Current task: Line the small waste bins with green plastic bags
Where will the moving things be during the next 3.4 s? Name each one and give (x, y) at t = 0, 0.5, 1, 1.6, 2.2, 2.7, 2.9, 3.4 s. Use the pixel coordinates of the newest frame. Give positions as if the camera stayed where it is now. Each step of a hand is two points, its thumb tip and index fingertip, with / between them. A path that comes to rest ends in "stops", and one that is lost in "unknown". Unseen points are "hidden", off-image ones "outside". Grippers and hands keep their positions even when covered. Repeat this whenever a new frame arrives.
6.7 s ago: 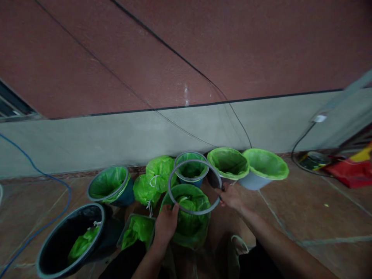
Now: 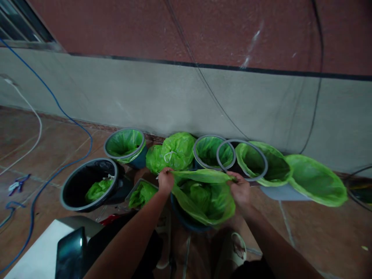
left hand: (169, 174)/(174, 172) (171, 185)/(171, 184) (166, 181)/(167, 178) (200, 203)/(208, 193) (201, 187)/(203, 187) (195, 182)/(199, 183) (196, 183)/(201, 185) (197, 180)/(199, 180)
right hand: (227, 181)/(226, 173) (244, 187)/(240, 186) unknown

